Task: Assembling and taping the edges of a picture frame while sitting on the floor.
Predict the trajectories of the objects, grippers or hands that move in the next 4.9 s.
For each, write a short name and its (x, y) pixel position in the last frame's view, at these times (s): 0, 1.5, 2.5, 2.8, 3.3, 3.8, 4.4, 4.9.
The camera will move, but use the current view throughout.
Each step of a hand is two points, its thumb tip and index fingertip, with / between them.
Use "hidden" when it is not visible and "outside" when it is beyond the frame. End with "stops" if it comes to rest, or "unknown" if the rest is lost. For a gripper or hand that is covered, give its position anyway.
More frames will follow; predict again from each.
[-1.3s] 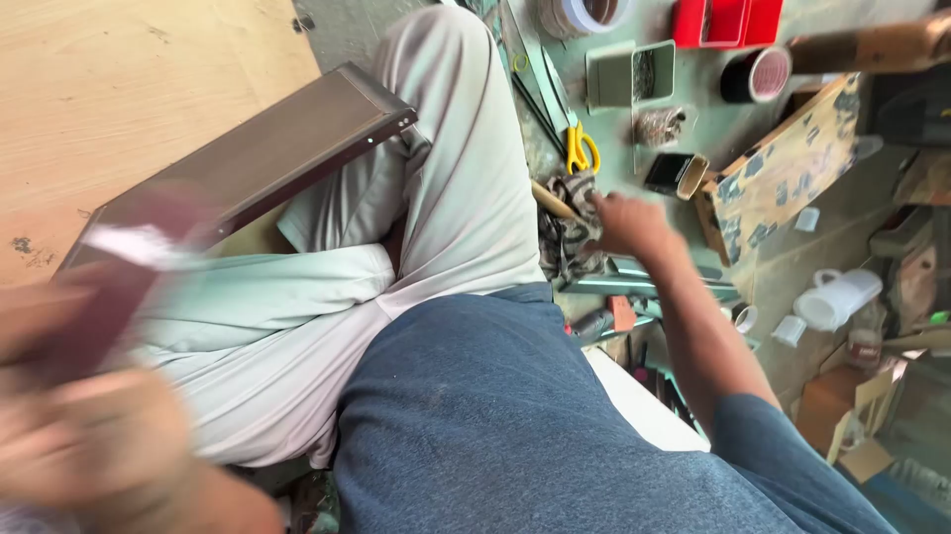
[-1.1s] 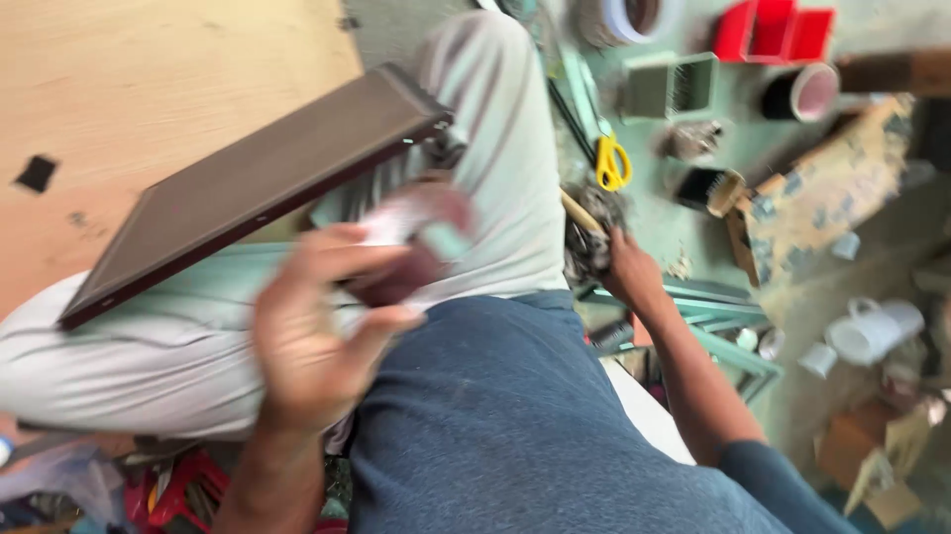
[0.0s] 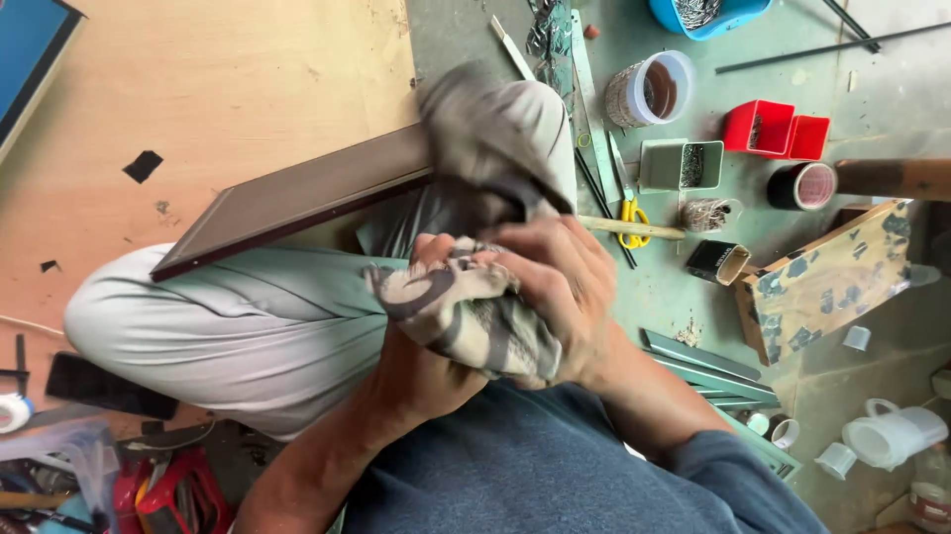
maroon tape roll: hidden (526, 275) (503, 271) (507, 254) (496, 243) (523, 268) (496, 256) (493, 256)
patterned grey cloth rag: (475, 274) (561, 226) (553, 202) (597, 271) (624, 240) stops
left hand: (508, 309)/(502, 277) (500, 236)/(500, 264) (520, 285)/(519, 262) (487, 292)/(500, 260) (484, 296)/(488, 266) (491, 323)/(505, 298) (485, 299)/(507, 250) (484, 299)/(490, 261)
right hand: (506, 346)/(512, 258) (565, 217)/(571, 184) (556, 202)/(573, 183) (609, 252)/(615, 224) (549, 279)/(567, 190) (567, 223)/(485, 224) (549, 204)/(511, 215) (534, 202)/(505, 220)

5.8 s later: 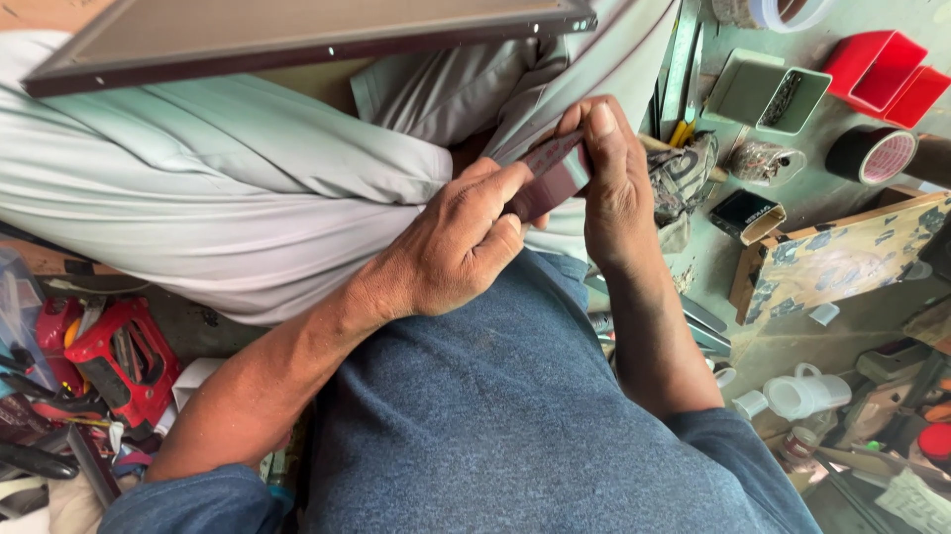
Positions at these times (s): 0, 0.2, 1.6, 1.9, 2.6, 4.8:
dark-edged picture frame: (312, 27) (312, 27) (312, 27) (312, 27) outside outside
maroon tape roll: (547, 178) (559, 171) (468, 167) (422, 184) (166, 236) outside
left hand: (507, 216)/(535, 196) (511, 222)/(554, 187) (503, 227)/(489, 134) (458, 231)/(466, 207) (80, 209)/(32, 211) outside
right hand: (610, 113)/(562, 139) (639, 93)/(579, 97) (531, 213)/(537, 199) (495, 258)/(486, 245) (344, 1)/outside (920, 23)/outside

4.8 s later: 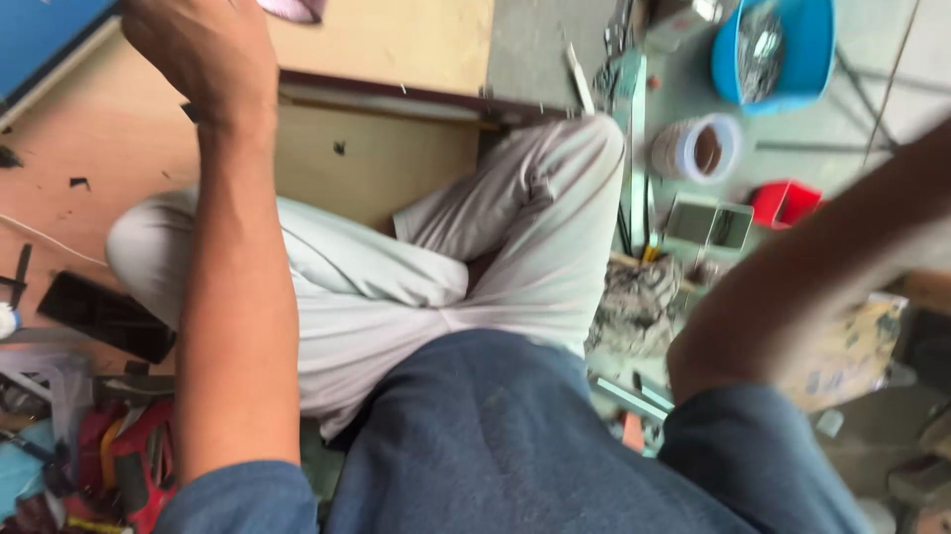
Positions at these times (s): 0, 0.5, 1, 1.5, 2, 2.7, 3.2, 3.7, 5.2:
dark-edged picture frame: (394, 98) (371, 92) (345, 86) (314, 78) (325, 81) (312, 81) (309, 79) (306, 79) (331, 74)
maroon tape roll: (294, 9) (292, 3) outside (306, 6) (284, 32) (269, 39) (247, 29) (252, 33) (268, 30)
right hand: (767, 122)/(811, 92) (583, 12)/outside (304, 48)/outside (304, 17)/outside (271, 53)/outside (235, 47)/outside (222, 48)/outside (222, 53)/outside (243, 37)/outside

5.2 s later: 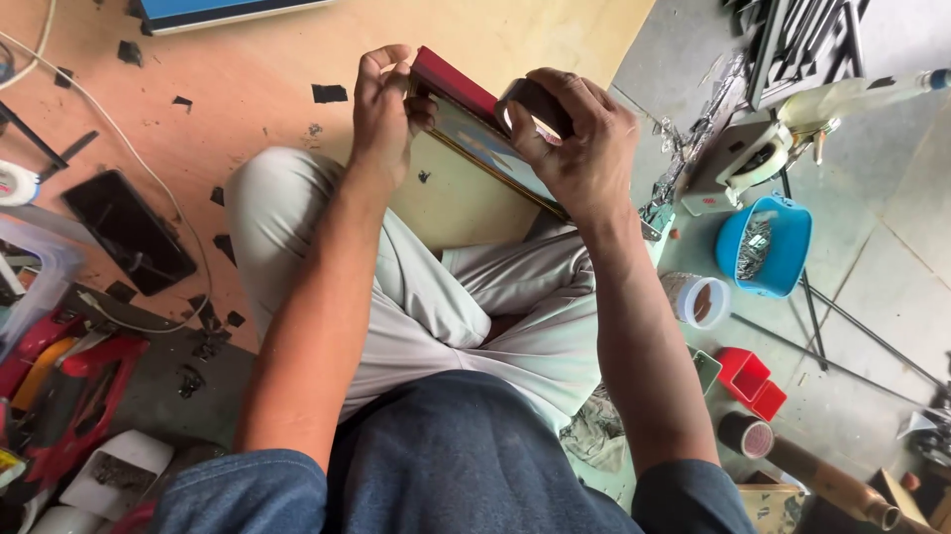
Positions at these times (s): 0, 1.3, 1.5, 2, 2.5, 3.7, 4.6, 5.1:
dark-edged picture frame: (483, 141) (551, 169) (548, 167) (550, 155) (549, 153) (556, 160) (524, 166) (520, 160)
maroon tape roll: (535, 113) (666, 149) (758, 235) (713, 253) (704, 249) (688, 267) (689, 262) (686, 239)
left hand: (406, 67)/(414, 62) (490, 159)/(502, 74) (484, 168)/(496, 82) (481, 171)/(503, 81) (474, 169)/(521, 93) (638, 259)/(685, 225) (411, 153)/(430, 144) unknown
right hand: (513, 108)/(530, 80) (650, 162)/(681, 114) (742, 230)/(762, 201) (689, 242)/(699, 236) (679, 242)/(692, 236) (658, 244)/(700, 240) (652, 245)/(669, 231) (612, 231)/(625, 225)

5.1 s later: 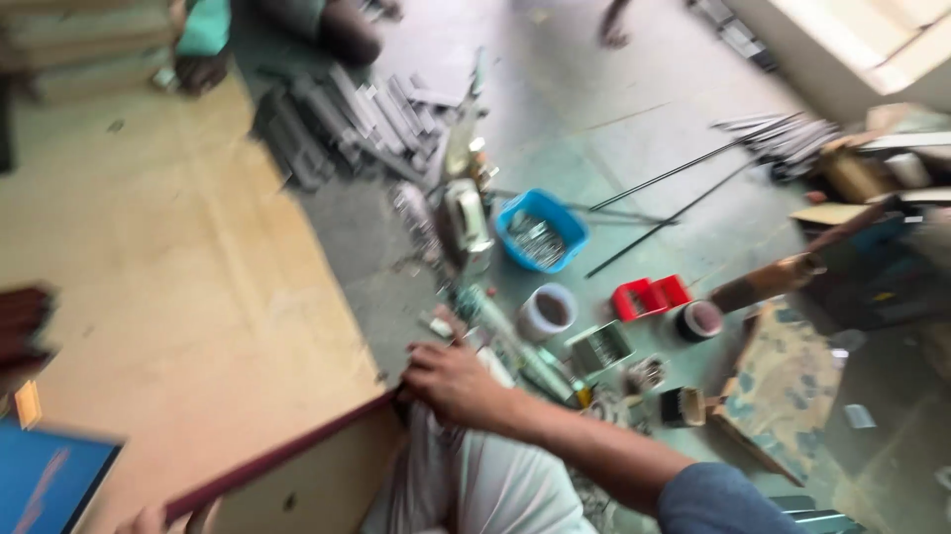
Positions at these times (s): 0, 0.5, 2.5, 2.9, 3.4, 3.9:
dark-edged picture frame: (282, 457) (269, 461) (301, 440) (272, 419) (251, 441) (231, 453)
right hand: (407, 389)/(410, 375) (369, 420)/(379, 404) (269, 501)/(226, 489) (284, 425)/(256, 419) (224, 446)/(216, 438) (181, 469)/(162, 465)

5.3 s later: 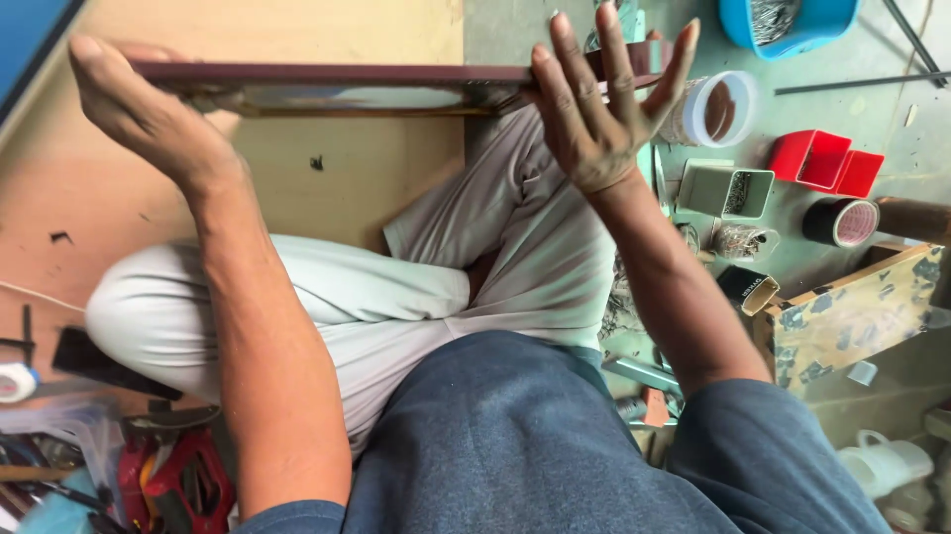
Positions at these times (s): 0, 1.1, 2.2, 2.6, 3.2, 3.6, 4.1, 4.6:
dark-edged picture frame: (349, 89) (362, 99) (250, 126) (232, 104) (262, 128) (252, 133) (231, 147) (258, 132)
maroon tape roll: (624, 64) outside (28, 45) (20, 51) (386, 88) hidden hidden hidden
left hand: (74, 53)/(147, 66) (335, 35)/(284, 45) (43, 70)/(4, 63) (52, 73)/outside (30, 174)/(89, 77) (15, 155)/(103, 83) (164, 99)/(42, 80) (138, 99)/(91, 51)
right hand: (535, 74)/(540, 42) outside (297, 266)/(328, 101) (184, 246)/(148, 152) (283, 105)/(241, 74) (335, 108)/(278, 118) (344, 131)/(254, 111) (337, 113)/(243, 103)

